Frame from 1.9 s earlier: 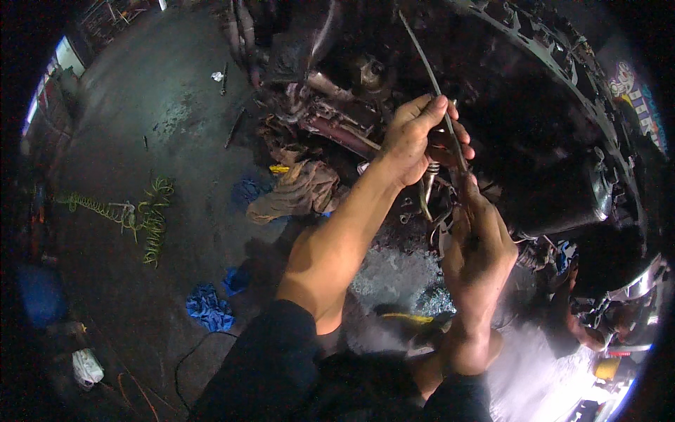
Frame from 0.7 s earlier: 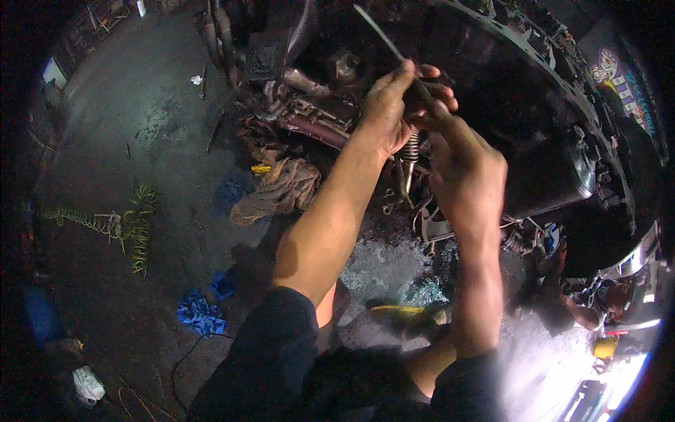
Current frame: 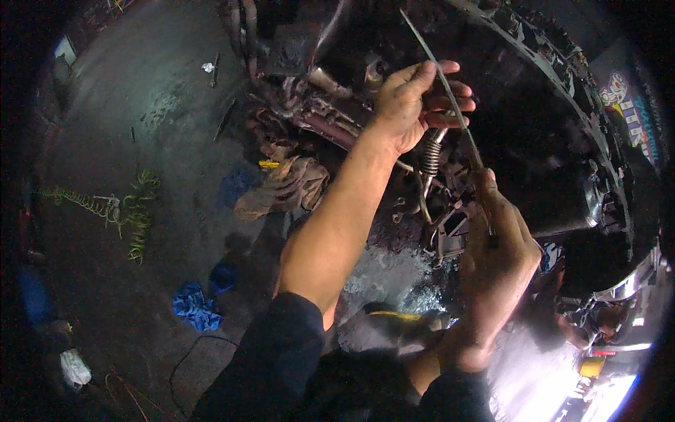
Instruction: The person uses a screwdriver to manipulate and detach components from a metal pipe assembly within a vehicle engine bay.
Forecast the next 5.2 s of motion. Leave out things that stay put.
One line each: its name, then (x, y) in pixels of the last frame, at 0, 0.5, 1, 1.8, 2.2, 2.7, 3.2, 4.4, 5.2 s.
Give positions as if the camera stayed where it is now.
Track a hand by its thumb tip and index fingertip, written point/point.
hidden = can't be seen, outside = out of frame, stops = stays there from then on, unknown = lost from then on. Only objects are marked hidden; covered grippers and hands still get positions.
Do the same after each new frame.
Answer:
long screwdriver with amber handle: (462, 129) (455, 100) (425, 87) (464, 101) (433, 82) (419, 82) (425, 79) (424, 89) (407, 63)
left hand: (429, 59)/(456, 68) (438, 61)/(458, 62) (409, 42)/(439, 47) (443, 55)/(470, 63) (416, 43)/(441, 51) (413, 53)/(434, 61) (414, 54)/(434, 61) (391, 33)/(418, 37) (389, 32)/(414, 33)
right hand: (479, 197)/(485, 168) (477, 172)/(479, 133) (437, 155)/(444, 114) (483, 187)/(491, 137) (449, 151)/(452, 109) (435, 158)/(439, 118) (444, 146)/(447, 109) (455, 190)/(466, 147) (437, 146)/(435, 101)

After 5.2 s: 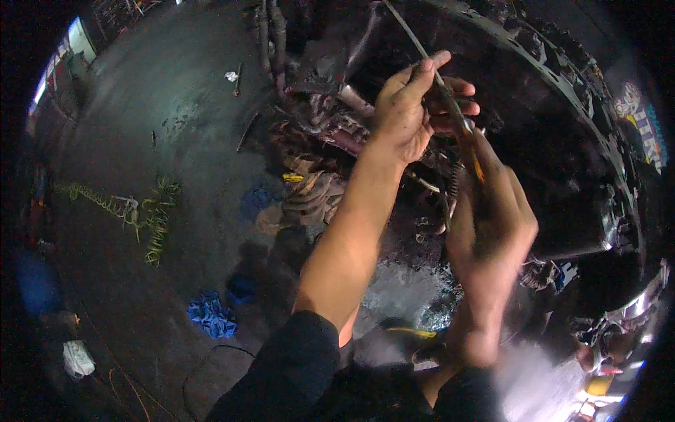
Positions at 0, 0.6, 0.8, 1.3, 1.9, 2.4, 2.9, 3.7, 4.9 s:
long screwdriver with amber handle: (444, 93) (426, 85) (413, 97) (406, 95) (391, 97) (360, 85) (377, 81) (384, 105) (416, 37)
left hand: (425, 59)/(447, 58) (410, 59)/(429, 60) (403, 73)/(423, 75) (398, 74)/(423, 77) (380, 72)/(396, 70) (348, 53)/(367, 47) (369, 53)/(391, 54) (366, 71)/(394, 78) (436, 121)/(434, 113)
right hand: (471, 179)/(472, 135) (441, 149)/(439, 106) (423, 163)/(428, 122) (420, 178)/(417, 129) (415, 165)/(409, 123) (384, 126)/(381, 86) (398, 147)/(396, 108) (393, 163)/(397, 124) (484, 35)/(480, 27)

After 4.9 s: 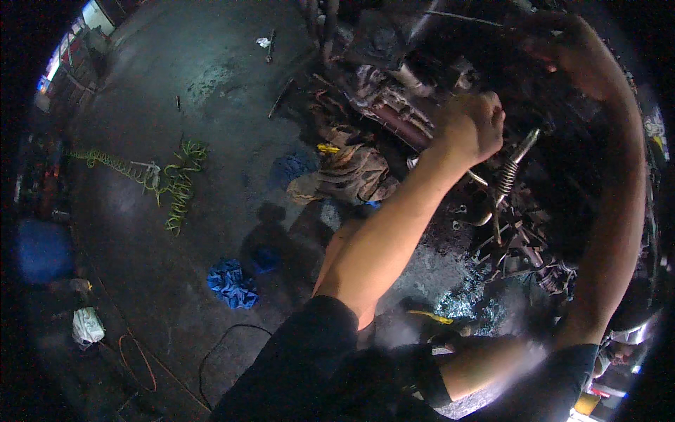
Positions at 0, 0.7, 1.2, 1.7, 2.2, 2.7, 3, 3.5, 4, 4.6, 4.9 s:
long screwdriver with amber handle: (501, 26) (509, 83) (480, 144) (493, 156) (492, 131) (447, 123) (439, 123) (448, 125) (395, 95) (455, 170) (461, 195)
left hand: (502, 111)/(500, 102) (516, 114)/(509, 84) (490, 114)/(473, 107) (531, 139)/(498, 149) (538, 118)/(501, 137) (491, 110)/(456, 130) (476, 103)/(446, 125) (483, 101)/(453, 120) (425, 74)/(410, 91) (494, 168)/(466, 166) (490, 186)/(458, 183)
right hand: (571, 46)/(563, 35) (582, 163)/(580, 139) (521, 209)/(528, 192) (525, 215)/(539, 206) (564, 191)/(569, 150) (547, 186)/(532, 141) (578, 272)/(559, 205) (570, 217)/(547, 177) (497, 161)/(482, 130) (480, 231)/(486, 205) (482, 237)/(478, 222)

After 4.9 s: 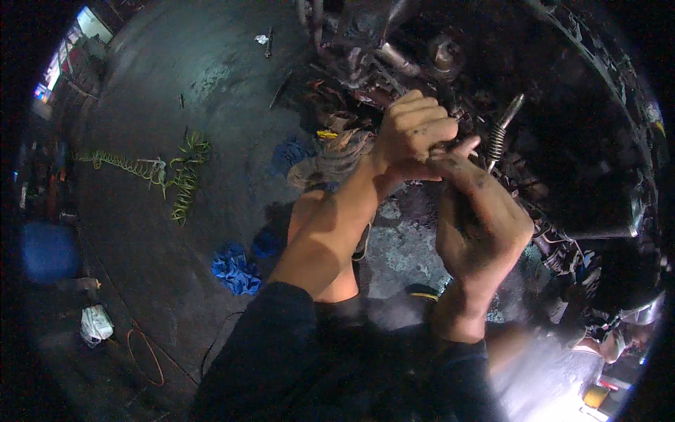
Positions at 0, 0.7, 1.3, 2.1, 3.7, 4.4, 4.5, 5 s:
long screwdriver with amber handle: (435, 148) (413, 130) (379, 121) (398, 135) (372, 135) (365, 131) (372, 136) (387, 129)
left hand: (469, 143)/(435, 142) (445, 140)/(429, 138) (403, 122)/(384, 117) (382, 92)/(399, 96) (364, 87)/(379, 92) (354, 76)/(369, 84) (362, 86)/(377, 95) (380, 76)/(396, 92)
right hand: (457, 184)/(446, 164) (446, 179)/(447, 157) (412, 163)/(406, 146) (419, 214)/(423, 176) (379, 198)/(387, 172) (366, 196)/(379, 168) (375, 198)/(385, 170) (385, 203)/(404, 174)

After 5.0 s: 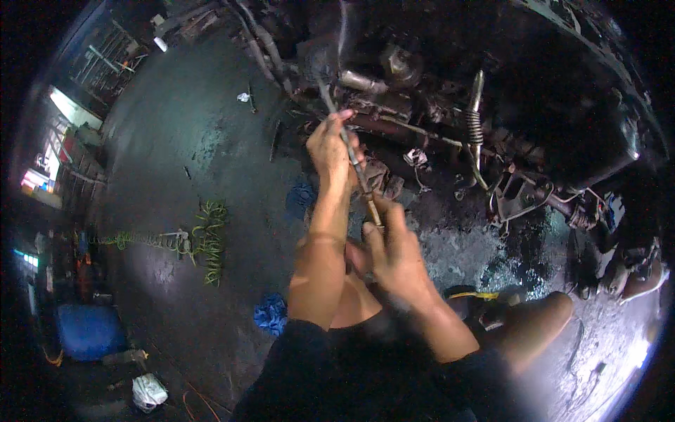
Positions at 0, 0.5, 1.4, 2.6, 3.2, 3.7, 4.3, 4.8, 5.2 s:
long screwdriver with amber handle: (353, 160) (467, 259) (495, 285) hidden hidden (505, 293) (506, 293) (501, 293) (502, 297)
left hand: (333, 113)/(354, 121) (281, 89)/(274, 87) (279, 88)/(274, 81) (498, 239)/(514, 240) (485, 272)/(494, 273) (495, 269)/(501, 268) (497, 278)/(497, 271) (500, 278)/(493, 268) (500, 273)/(498, 268)
right hand: (372, 228)/(381, 196) (489, 300)/(490, 281) (496, 316)/(499, 293) (509, 312)/(510, 307) (507, 317)/(504, 310) (512, 311)/(508, 305) (512, 313)/(510, 308) stops

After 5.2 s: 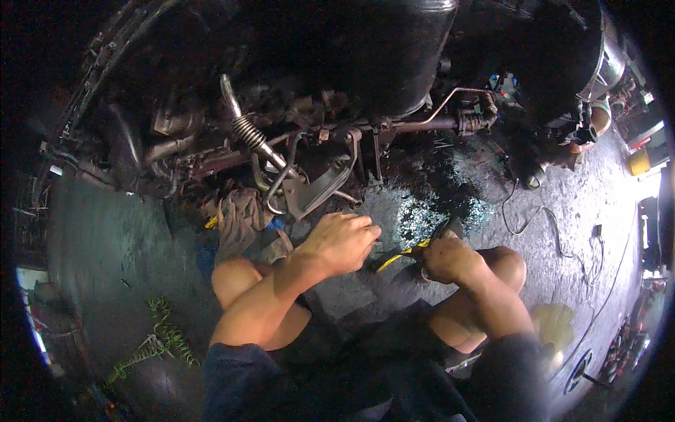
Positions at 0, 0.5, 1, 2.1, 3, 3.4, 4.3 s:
long screwdriver with amber handle: (411, 254) (409, 255) (414, 222) (384, 259) (286, 225) hidden hidden
left hand: (373, 243)/(370, 238) (373, 245)/(373, 234) (376, 251)/(375, 238) (344, 297)/(343, 287) (279, 211)/(280, 211) (297, 215)/(300, 210) (305, 203)/(307, 197)
right hand: (431, 265)/(432, 263) (430, 265)/(431, 261) (442, 246)/(435, 233) (405, 268)/(406, 256) (287, 234)/(290, 221) (325, 234)/(328, 223) (312, 233)/(311, 228)

